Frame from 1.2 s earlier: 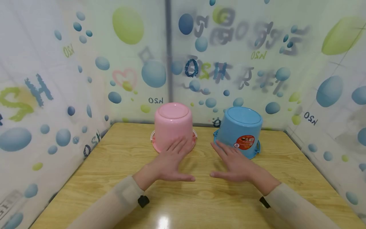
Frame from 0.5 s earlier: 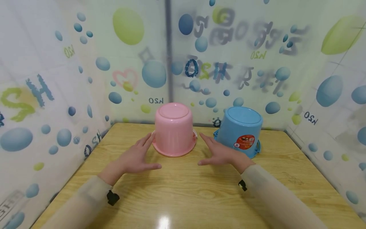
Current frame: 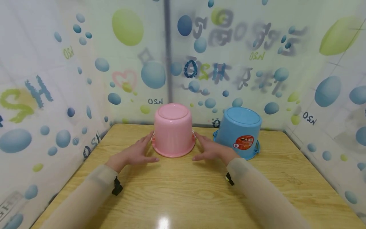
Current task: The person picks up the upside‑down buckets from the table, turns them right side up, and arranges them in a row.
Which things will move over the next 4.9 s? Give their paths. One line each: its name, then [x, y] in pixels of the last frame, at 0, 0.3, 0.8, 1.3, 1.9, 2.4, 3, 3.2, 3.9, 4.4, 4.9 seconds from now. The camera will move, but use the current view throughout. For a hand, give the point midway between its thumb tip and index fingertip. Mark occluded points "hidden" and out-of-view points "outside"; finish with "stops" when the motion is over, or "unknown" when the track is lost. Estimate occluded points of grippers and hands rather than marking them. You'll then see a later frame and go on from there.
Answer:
pink plastic bucket: [173, 130] [173, 130] [172, 128] [172, 125] [172, 117] [173, 117] [172, 124] [171, 122] [172, 120] [173, 122] [173, 126]
left hand: [153, 144] [154, 143] [154, 139] [152, 136] [151, 130] [151, 125] [149, 121] stops
right hand: [190, 144] [187, 143] [187, 138] [187, 134] [189, 129] [189, 129] [192, 124] [192, 123] [194, 123] [195, 121] [195, 118]

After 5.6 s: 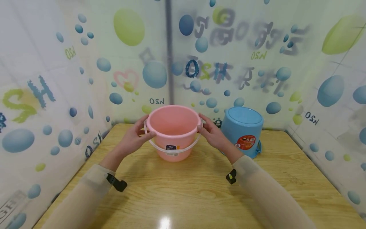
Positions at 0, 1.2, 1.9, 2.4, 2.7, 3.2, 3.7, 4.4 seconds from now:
pink plastic bucket: [174, 132] [173, 132] [172, 127] stops
left hand: [149, 123] [148, 121] [148, 115] [149, 114] [149, 113] [147, 113] [142, 108] [185, 126]
right hand: [196, 120] [193, 118] [191, 112] [191, 110] [191, 110] [192, 109] [197, 110] [225, 133]

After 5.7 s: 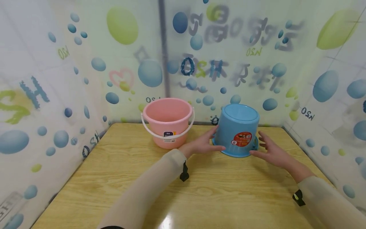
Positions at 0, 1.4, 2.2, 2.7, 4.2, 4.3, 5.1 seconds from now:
blue plastic bucket: [237, 130] [236, 125] [235, 118] [235, 122] [234, 134] stops
left hand: [219, 135] [215, 132] [213, 122] [209, 117] stops
right hand: [252, 141] [251, 138] [255, 129] [259, 125] [257, 126] [257, 126] [257, 123]

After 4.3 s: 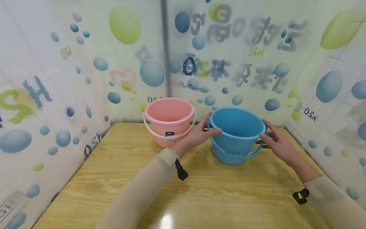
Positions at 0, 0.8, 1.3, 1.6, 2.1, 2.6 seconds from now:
blue plastic bucket: [236, 134] [235, 132] [234, 130] [234, 129] [233, 127] [233, 125]
left hand: [212, 119] [213, 117] [213, 114] [212, 113] [213, 111] [211, 110]
right hand: [260, 126] [259, 123] [258, 120] [257, 118] [256, 116] [255, 115]

